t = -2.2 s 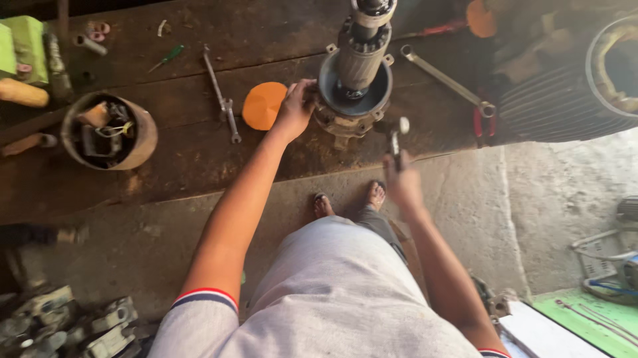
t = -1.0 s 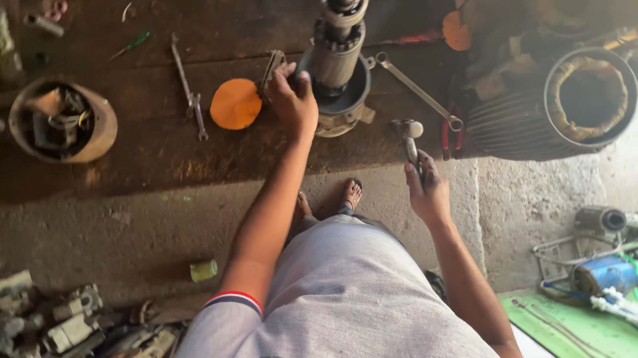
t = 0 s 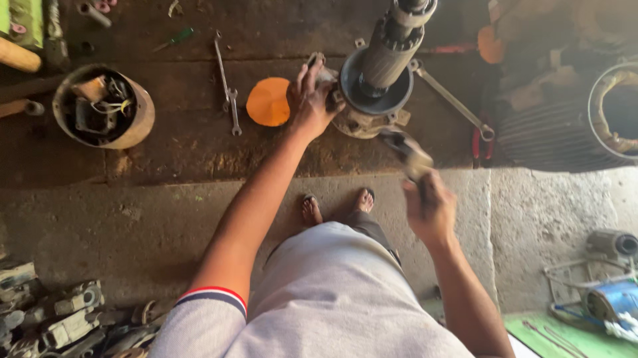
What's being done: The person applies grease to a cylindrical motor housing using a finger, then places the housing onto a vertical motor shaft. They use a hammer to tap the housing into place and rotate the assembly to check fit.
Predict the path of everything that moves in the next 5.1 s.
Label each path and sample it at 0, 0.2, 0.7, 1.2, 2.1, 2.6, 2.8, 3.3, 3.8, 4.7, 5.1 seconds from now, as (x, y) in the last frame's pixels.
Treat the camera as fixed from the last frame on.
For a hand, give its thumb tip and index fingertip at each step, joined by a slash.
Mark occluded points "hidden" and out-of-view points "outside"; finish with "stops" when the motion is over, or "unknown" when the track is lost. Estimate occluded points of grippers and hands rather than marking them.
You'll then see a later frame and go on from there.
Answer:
metal hammer: (415, 164) (408, 168) (391, 154) (389, 148) (412, 175) (434, 146) (457, 188) (439, 185) (408, 139) (408, 161) (453, 156)
motor rotor shaft with end housing: (379, 76) (380, 75) (377, 75) (379, 71) (370, 62) (381, 59) (383, 60) (385, 61) (384, 62) (390, 56) (370, 59)
left hand: (341, 105)/(334, 84) (342, 103)/(332, 85) (342, 103)/(332, 84) (340, 102)/(330, 78) (339, 95)/(313, 77) (343, 101)/(333, 81) (346, 98)/(340, 80) (347, 96)/(343, 78) (347, 97)/(339, 81) (355, 132)/(335, 93) (371, 144)/(345, 116)
right hand: (416, 186)/(420, 180) (402, 174)/(404, 165) (388, 166)/(401, 159) (385, 161)/(398, 158) (409, 191)/(414, 188) (436, 167)/(441, 157) (432, 161)/(434, 142) (419, 165)/(420, 155) (414, 147)/(420, 134) (411, 164)/(419, 148) (457, 169)/(462, 166)

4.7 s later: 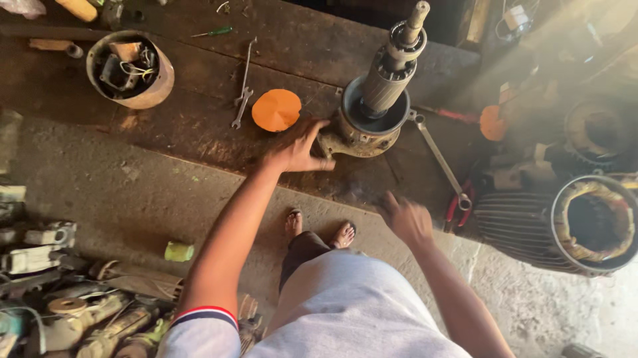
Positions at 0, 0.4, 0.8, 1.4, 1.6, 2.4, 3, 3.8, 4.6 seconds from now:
metal hammer: (375, 201) (417, 208) (434, 197) (395, 240) (359, 175) (366, 210) (377, 206) (383, 221) (366, 206)
motor rotor shaft with end housing: (378, 99) (361, 97) (359, 99) (358, 99) (357, 96) (351, 98) (340, 106) (352, 112) (346, 120)
left hand: (330, 159)/(321, 119) (344, 176)/(325, 142) (345, 155)/(344, 147) (312, 106)/(324, 92) (312, 107)/(318, 94) (346, 68)/(356, 65) (293, 97)/(300, 94) (310, 119)/(309, 105) (309, 147)/(300, 125)
right hand: (377, 205)/(389, 192) (417, 221)/(424, 221) (428, 223)/(434, 211) (377, 211)/(381, 203) (360, 193)/(369, 184) (361, 224)/(372, 220) (368, 217)/(374, 213) (360, 218)/(372, 205) (357, 231)/(368, 223)

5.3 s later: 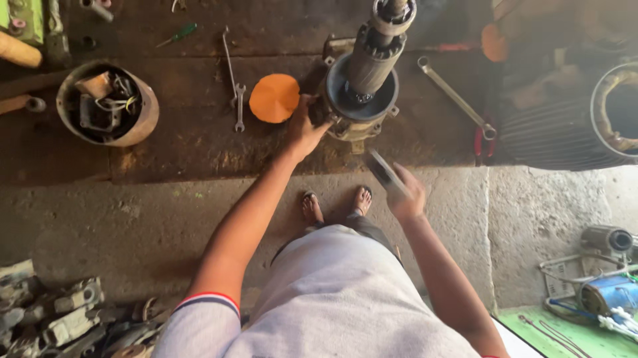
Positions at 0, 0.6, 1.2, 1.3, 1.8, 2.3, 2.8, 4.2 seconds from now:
metal hammer: (388, 176) (389, 190) (337, 186) (349, 155) (331, 165) (387, 158) (423, 141) (426, 132)
motor rotor shaft with end housing: (365, 82) (373, 84) (371, 86) (371, 84) (372, 80) (365, 74) (366, 67) (355, 86)
long open-ended wrench: (230, 65) (230, 65) (230, 65) (230, 65) (230, 65) (230, 65) (230, 65) (219, 71)
left hand: (334, 121)/(318, 103) (322, 109)/(320, 110) (326, 106)/(324, 97) (326, 104)/(324, 97) (325, 101)/(323, 93) (320, 71)/(308, 42) (409, 47)/outside (210, 91)/(209, 95)
right hand: (388, 178)/(393, 164) (394, 203)/(401, 187) (354, 187)/(333, 174) (366, 180)/(342, 156) (358, 173)/(328, 161) (396, 179)/(392, 159) (422, 156)/(429, 133) (468, 115)/(456, 108)

